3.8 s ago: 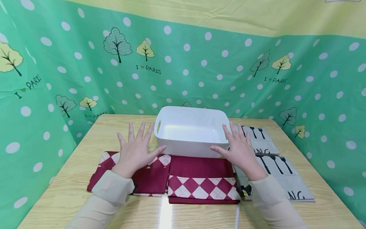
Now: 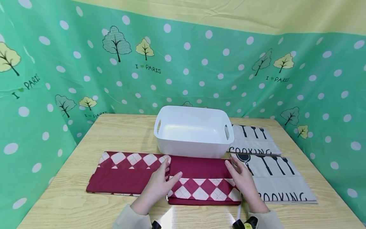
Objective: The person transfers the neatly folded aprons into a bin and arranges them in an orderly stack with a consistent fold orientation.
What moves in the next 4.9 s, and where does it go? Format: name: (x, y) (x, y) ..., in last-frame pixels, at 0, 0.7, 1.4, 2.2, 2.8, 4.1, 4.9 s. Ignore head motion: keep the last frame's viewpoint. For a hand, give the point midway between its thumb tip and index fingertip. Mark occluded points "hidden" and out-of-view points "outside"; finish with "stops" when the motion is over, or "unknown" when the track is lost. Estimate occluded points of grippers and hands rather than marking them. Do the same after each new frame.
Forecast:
right hand: (228, 160) (228, 163) (228, 165) (235, 166) (231, 165) (234, 167) (234, 165)

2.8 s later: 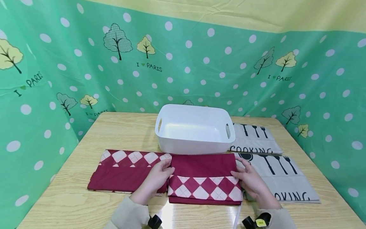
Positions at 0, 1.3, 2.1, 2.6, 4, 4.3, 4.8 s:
folded maroon argyle apron: (204, 179) (210, 180) (208, 178) (204, 176) (200, 163) (199, 158) (200, 150)
left hand: (169, 165) (172, 169) (170, 167) (166, 163) (161, 150) (162, 145) (163, 138)
right hand: (232, 165) (235, 166) (235, 164) (232, 162) (231, 151) (231, 147) (232, 138)

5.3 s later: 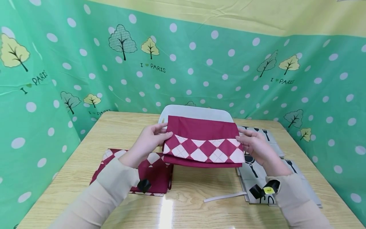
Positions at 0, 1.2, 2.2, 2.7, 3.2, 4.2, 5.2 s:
folded maroon argyle apron: (203, 141) (200, 122) (196, 120) (197, 124) (197, 125) (196, 134) (196, 134)
left hand: (167, 128) (166, 110) (165, 111) (167, 116) (168, 117) (167, 114) (163, 117)
right hand: (235, 131) (230, 114) (224, 115) (224, 119) (224, 120) (226, 120) (223, 124)

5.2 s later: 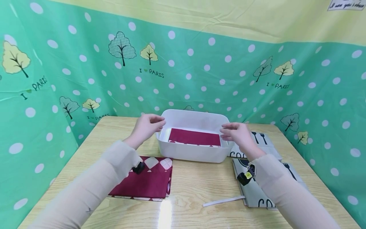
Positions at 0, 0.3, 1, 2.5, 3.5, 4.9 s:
left hand: (162, 121) (157, 123) (149, 131) (124, 150) (113, 161) (102, 166)
right hand: (221, 128) (217, 130) (208, 137) (188, 154) (179, 163) (173, 175)

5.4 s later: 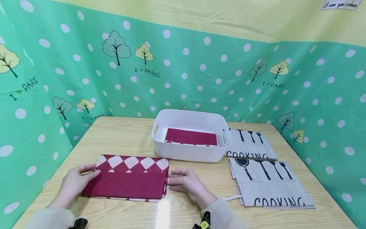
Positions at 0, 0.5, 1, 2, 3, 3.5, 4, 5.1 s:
folded maroon argyle apron: (127, 177) (127, 177) (129, 179) (135, 179) (138, 178) (140, 176) (140, 174) (142, 167)
left hand: (93, 167) (92, 169) (94, 172) (101, 172) (107, 170) (107, 168) (107, 166) (108, 159)
right hand: (167, 177) (166, 175) (164, 176) (165, 174) (168, 174) (170, 173) (172, 170) (177, 165)

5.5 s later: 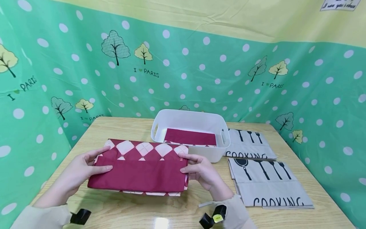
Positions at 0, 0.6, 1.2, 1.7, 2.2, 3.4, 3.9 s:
folded maroon argyle apron: (142, 166) (147, 161) (156, 155) (162, 152) (168, 150) (181, 148) (185, 149)
left hand: (108, 157) (113, 151) (121, 144) (126, 142) (132, 139) (145, 138) (151, 138)
right hand: (178, 163) (183, 158) (191, 152) (198, 149) (203, 147) (215, 146) (218, 145)

